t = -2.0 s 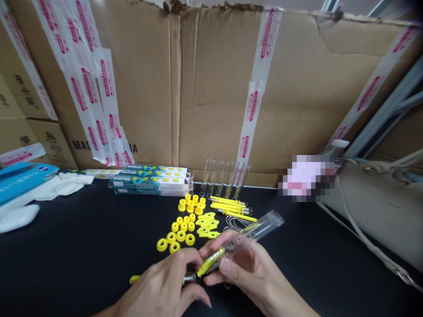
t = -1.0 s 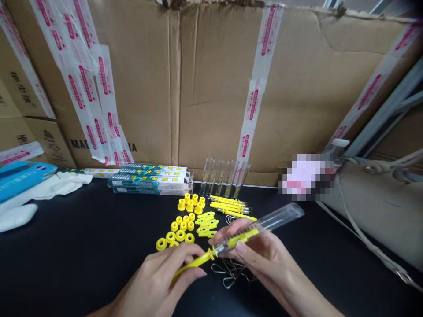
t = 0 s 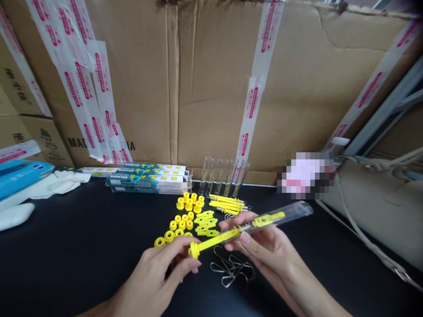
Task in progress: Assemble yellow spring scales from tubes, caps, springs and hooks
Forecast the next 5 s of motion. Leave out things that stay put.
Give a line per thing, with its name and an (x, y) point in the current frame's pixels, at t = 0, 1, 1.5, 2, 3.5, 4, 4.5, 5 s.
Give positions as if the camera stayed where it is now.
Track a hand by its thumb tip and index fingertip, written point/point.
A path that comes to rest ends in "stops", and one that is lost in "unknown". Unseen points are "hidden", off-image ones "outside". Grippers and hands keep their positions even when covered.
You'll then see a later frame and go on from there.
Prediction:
clear plastic scale tube: (266, 222) (240, 245) (244, 255) (242, 252) (206, 241) (208, 251) (206, 252) (185, 236)
yellow rod and spring assembly: (237, 232) (242, 244) (249, 253) (247, 251) (203, 243) (204, 253) (202, 253) (180, 237)
yellow flanged cap: (197, 208) (197, 208) (197, 208) (197, 208) (197, 208) (197, 208) (197, 207) (233, 216)
left hand: (194, 258)/(201, 256) (187, 258)/(191, 289) (191, 268)/(189, 298) (205, 286)/(196, 280) (194, 260)/(193, 265) (197, 263)/(202, 263) (194, 259)/(199, 264) (177, 241)/(179, 239)
right hand: (240, 232)/(235, 225) (207, 277)/(212, 252) (204, 290)/(219, 263) (223, 258)/(218, 243) (214, 276)/(215, 273) (210, 214)/(208, 207) (200, 208)/(201, 207) (230, 220)/(224, 213)

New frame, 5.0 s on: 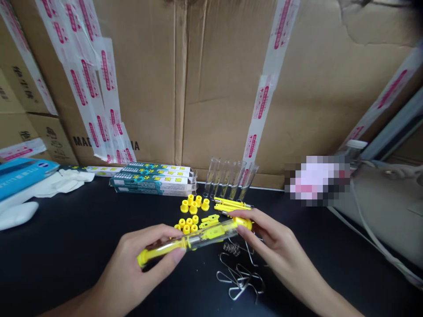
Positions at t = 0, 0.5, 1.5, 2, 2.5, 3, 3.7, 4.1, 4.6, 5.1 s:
clear plastic scale tube: (190, 242) (194, 242) (193, 243) (194, 248) (192, 252) (193, 251) (193, 255) (192, 260) (194, 258) (189, 256)
yellow rod and spring assembly: (186, 243) (192, 242) (190, 244) (190, 249) (191, 252) (191, 251) (194, 255) (192, 260) (193, 258) (187, 255)
yellow flanged cap: (243, 224) (255, 230) (247, 233) (239, 241) (234, 248) (232, 244) (230, 243) (231, 253) stops
left hand: (182, 247)/(185, 245) (183, 245)/(186, 242) (183, 249)/(186, 245) (185, 251)/(186, 252) (184, 255)/(182, 260) (185, 253)/(184, 258) (186, 257)/(190, 251) (182, 266)/(184, 262) (187, 265)/(194, 251) (186, 257)/(189, 258)
right hand: (239, 226)/(231, 218) (245, 232)/(242, 224) (243, 238)/(243, 225) (239, 245)/(234, 231) (235, 255)/(235, 241) (236, 249)/(234, 233) (235, 245)/(230, 232) (233, 258)/(240, 254) (234, 254)/(233, 249) (231, 262)/(229, 244)

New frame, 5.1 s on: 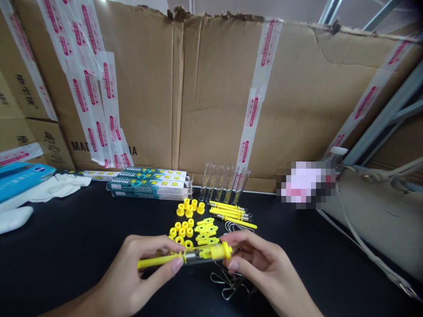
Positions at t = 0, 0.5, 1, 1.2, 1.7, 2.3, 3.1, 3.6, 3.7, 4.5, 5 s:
clear plastic scale tube: (184, 257) (174, 234) (176, 232) (177, 233) (184, 245) (183, 250) (184, 250) (186, 257) (185, 255) (186, 266) (186, 258)
yellow rod and spring assembly: (182, 257) (173, 234) (174, 233) (176, 233) (184, 245) (184, 250) (184, 250) (186, 257) (185, 255) (185, 266) (186, 258)
yellow flanged cap: (221, 252) (207, 218) (207, 216) (209, 218) (216, 234) (217, 239) (218, 241) (220, 252) (219, 249) (224, 266) (221, 256)
small yellow round nut: (190, 232) hidden hidden hidden (226, 231) (227, 238) (228, 239) (231, 252) (231, 248) (239, 268) (235, 258)
left hand: (181, 259)/(184, 260) (173, 233)/(175, 244) (175, 231)/(178, 241) (176, 231)/(177, 243) (183, 245)/(181, 254) (184, 252)/(184, 258) (184, 252)/(182, 260) (185, 256)/(184, 265) (184, 255)/(183, 265) (184, 264)/(185, 275) (183, 258)/(187, 261)
right hand: (223, 261)/(222, 245) (219, 251)/(213, 245) (190, 233)/(195, 232) (195, 229)/(197, 228) (229, 232)/(224, 225) (230, 235)/(223, 242) (232, 242)/(226, 237) (234, 246)/(237, 268) (233, 251)/(234, 266) (238, 279)/(239, 279) (234, 261)/(232, 261)

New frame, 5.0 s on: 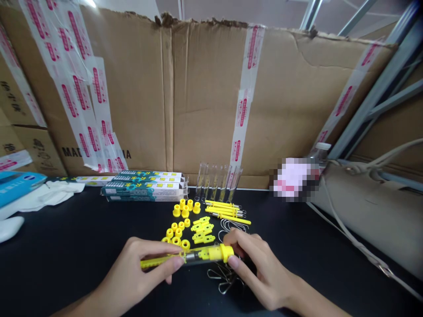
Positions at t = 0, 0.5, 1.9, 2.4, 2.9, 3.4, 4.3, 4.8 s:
clear plastic scale tube: (183, 258) (181, 256) (180, 257) (181, 260) (181, 266) (178, 255) (184, 253) (204, 240)
yellow rod and spring assembly: (183, 258) (180, 256) (178, 257) (180, 260) (180, 266) (178, 255) (184, 253) (210, 235)
yellow flanged cap: (217, 254) (215, 251) (213, 252) (215, 254) (216, 262) (210, 247) (215, 236) (233, 216)
small yellow round nut: (229, 254) (227, 250) (225, 252) (227, 253) (227, 262) (221, 245) (224, 231) (239, 211)
left hand: (180, 258)/(184, 260) (178, 258)/(182, 253) (181, 260)/(179, 260) (182, 266)/(182, 257) (182, 270)/(183, 260) (180, 258)/(180, 254) (167, 262)/(185, 242) (179, 273)/(191, 242)
right hand: (228, 257)/(227, 257) (226, 257)/(223, 253) (226, 259)/(222, 252) (225, 257)/(225, 257) (227, 252)/(232, 272) (216, 252)/(214, 243) (222, 237)/(214, 221) (240, 212)/(233, 198)

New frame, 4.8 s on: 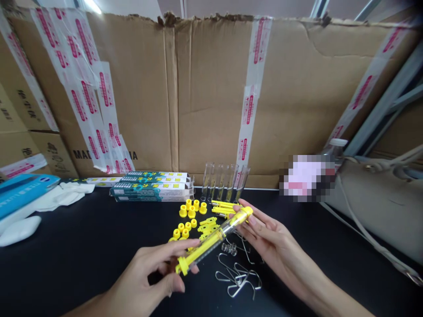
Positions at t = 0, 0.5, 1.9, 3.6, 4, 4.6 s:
clear plastic scale tube: (211, 241) (210, 266) (216, 269) (215, 261) (210, 250) (205, 247)
yellow rod and spring assembly: (217, 236) (217, 254) (219, 263) (219, 256) (216, 243) (210, 243)
yellow flanged cap: (241, 217) (238, 224) (237, 229) (241, 227) (239, 221) (236, 224)
small yellow round nut: (247, 212) (243, 217) (242, 220) (248, 221) (245, 215) (243, 219)
left hand: (187, 274)/(198, 243) outside/(209, 266) unknown
right hand: (248, 213)/(240, 198) (247, 224)/(236, 205) (243, 226)/(237, 215) (245, 224)/(235, 218) (246, 218)/(239, 204) (243, 221)/(234, 207)

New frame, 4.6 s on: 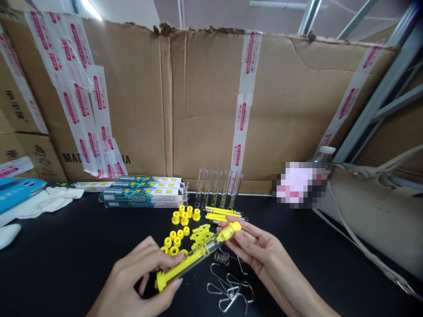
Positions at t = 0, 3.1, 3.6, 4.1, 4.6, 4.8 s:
clear plastic scale tube: (196, 257) (208, 275) (208, 272) (207, 266) (206, 269) (204, 276)
yellow rod and spring assembly: (201, 253) (213, 267) (212, 262) (212, 259) (206, 269) (205, 275)

